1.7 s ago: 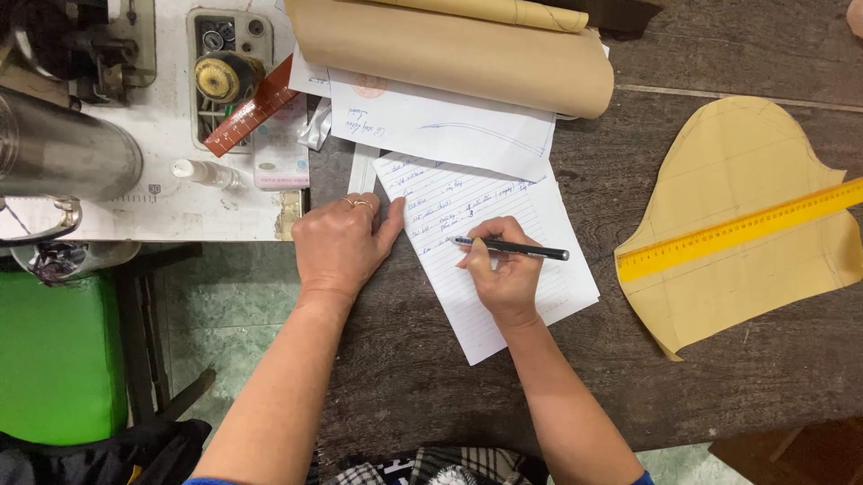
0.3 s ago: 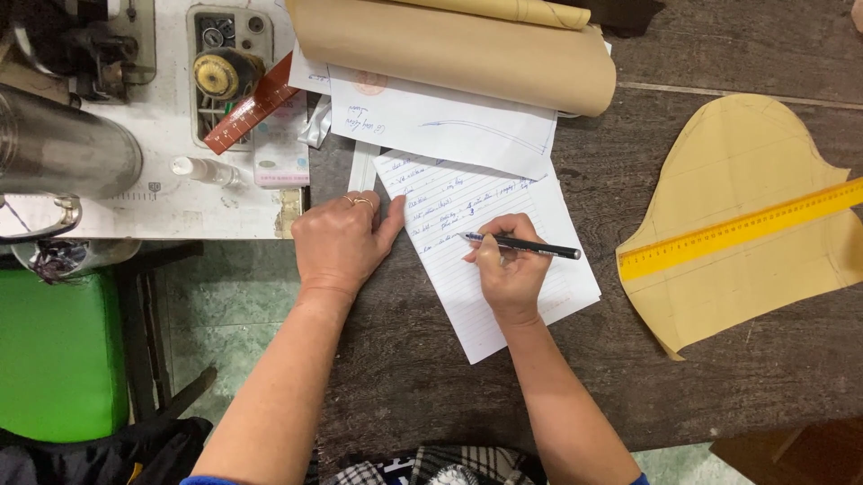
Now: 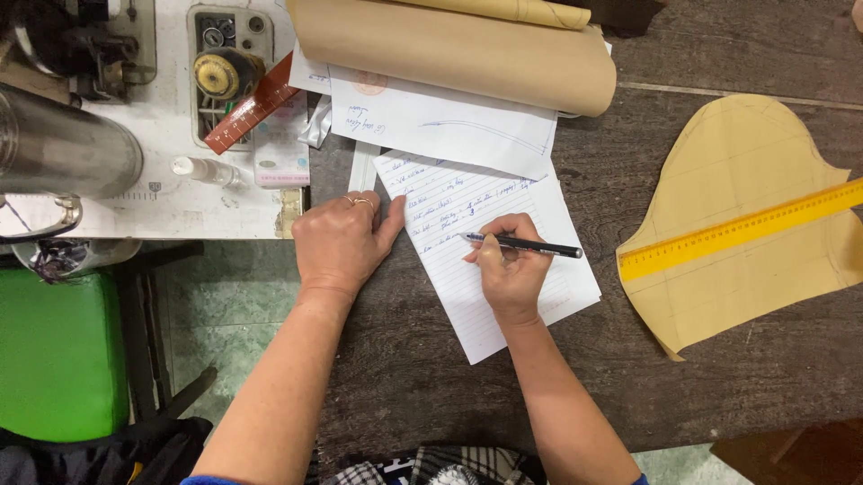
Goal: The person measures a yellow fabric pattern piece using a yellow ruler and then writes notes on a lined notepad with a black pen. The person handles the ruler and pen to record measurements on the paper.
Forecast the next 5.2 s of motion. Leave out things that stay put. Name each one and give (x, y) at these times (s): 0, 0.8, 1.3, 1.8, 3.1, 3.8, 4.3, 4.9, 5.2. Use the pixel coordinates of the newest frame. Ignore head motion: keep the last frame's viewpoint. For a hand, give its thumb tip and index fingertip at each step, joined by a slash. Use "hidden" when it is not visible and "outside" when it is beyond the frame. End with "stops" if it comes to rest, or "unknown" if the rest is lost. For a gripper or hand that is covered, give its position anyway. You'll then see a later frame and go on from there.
black pen: (523, 245) (532, 232) (529, 223) (536, 222) (558, 223) (553, 231) (554, 231) (554, 230) (563, 224)
left hand: (399, 206)/(367, 227) (399, 207)/(367, 224) (385, 208)/(367, 223) (391, 215)/(364, 230) (397, 180)/(331, 163) (431, 186)/(425, 188) stops
right hand: (485, 237)/(484, 239) (495, 230)/(491, 232) (494, 227)/(489, 233) (499, 224)/(492, 228) (513, 216)/(516, 211) (513, 227)/(510, 225) (514, 230)/(513, 229) (514, 232)/(512, 230) (521, 222)/(522, 217)

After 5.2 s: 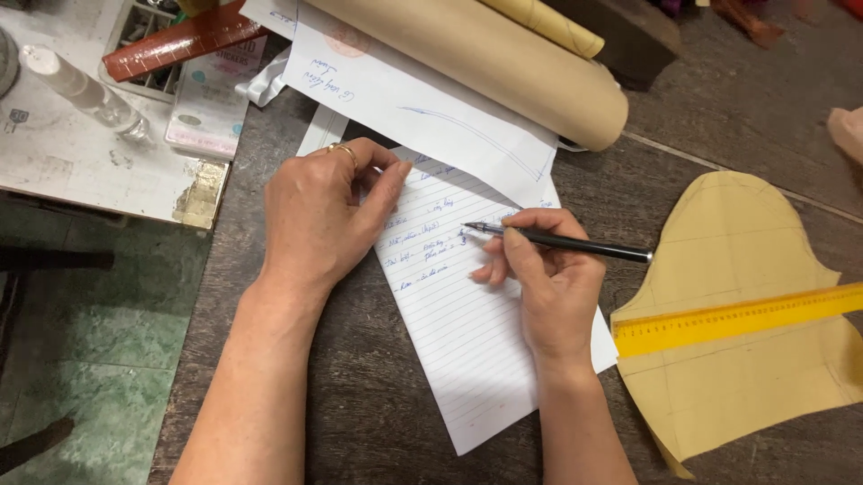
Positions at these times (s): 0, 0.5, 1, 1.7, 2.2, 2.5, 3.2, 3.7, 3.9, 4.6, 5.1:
black pen: (558, 241) (560, 257) (552, 267) (548, 266) (549, 261) (549, 260) (546, 260) (557, 251) stops
right hand: (506, 232)/(508, 227) (516, 238)/(509, 238) (497, 255)/(494, 250) (491, 260)/(490, 259) (496, 257)/(493, 255) (496, 255)/(493, 254) (493, 256)/(491, 254) (504, 249)/(499, 249) stops

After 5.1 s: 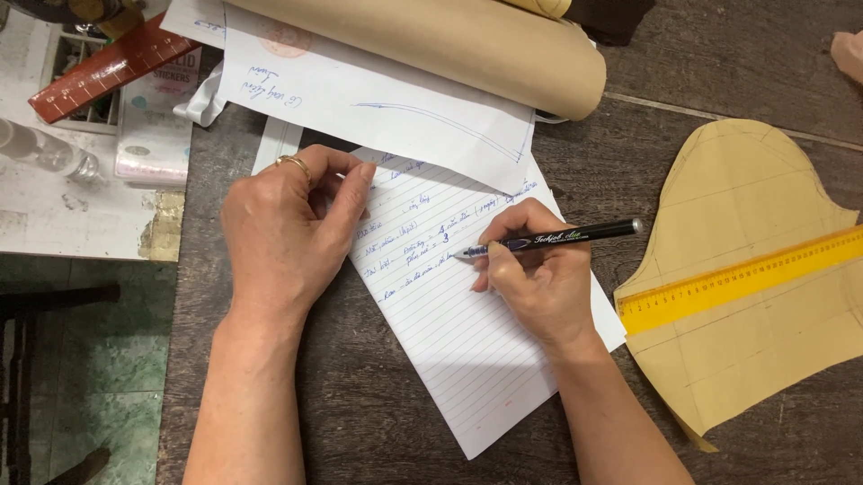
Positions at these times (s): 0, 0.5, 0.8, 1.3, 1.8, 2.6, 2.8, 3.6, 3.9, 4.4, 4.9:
black pen: (547, 240) (550, 238) (554, 239) (555, 239) (549, 242) (562, 238) (560, 238) (560, 239) (575, 232) stops
right hand: (490, 244)/(489, 244) (492, 242)/(490, 243) (496, 240)/(493, 241) (497, 240)/(493, 241) (487, 244)/(486, 243) (505, 239)/(499, 236) (503, 239)/(500, 237) (502, 240)/(500, 238) (519, 229)/(515, 231) (513, 231)/(510, 233) (512, 231)/(509, 233)

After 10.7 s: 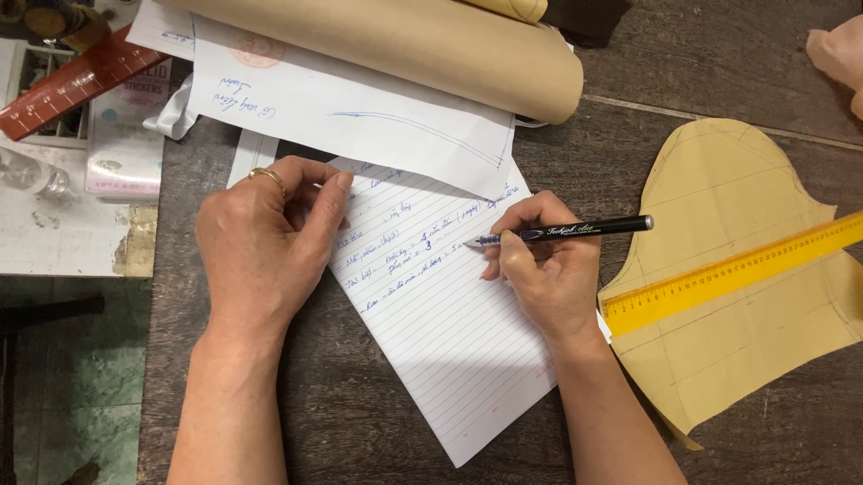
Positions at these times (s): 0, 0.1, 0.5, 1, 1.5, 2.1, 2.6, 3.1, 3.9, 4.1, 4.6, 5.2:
black pen: (560, 232) (559, 232) (562, 231) (563, 229) (561, 231) (569, 226) (570, 228) (572, 225) (575, 222) (575, 224) (573, 225) (584, 218)
right hand: (505, 232)/(499, 233) (503, 230)/(499, 233) (507, 231)/(501, 233) (510, 231)/(507, 233) (508, 231)/(504, 231) (514, 227)/(509, 228) (516, 227)/(511, 229) (519, 225)/(514, 228) (524, 226)/(517, 226) (521, 222)/(515, 222) (519, 225)/(515, 227) (529, 206)/(532, 203)

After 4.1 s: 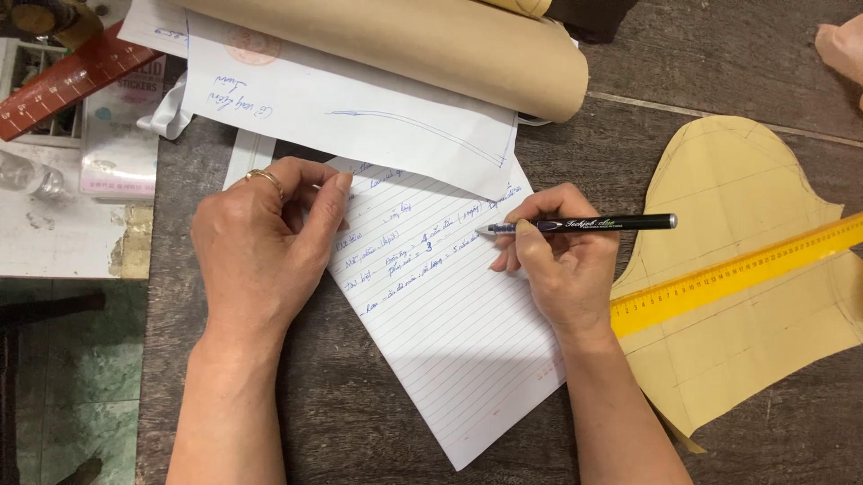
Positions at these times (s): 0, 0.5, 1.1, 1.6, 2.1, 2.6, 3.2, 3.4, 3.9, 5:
black pen: (577, 225) (575, 226) (586, 220) (550, 247) (538, 245) (548, 245) (558, 241) (560, 240) (583, 222) (578, 223)
right hand: (522, 222)/(516, 223) (521, 225)/(516, 227) (531, 207)/(534, 204) (495, 240)/(492, 238) (483, 248)/(479, 247) (493, 244)/(488, 247) (505, 239)/(500, 244) (508, 240)/(502, 244) (530, 221)/(524, 225) (527, 226)/(523, 231)

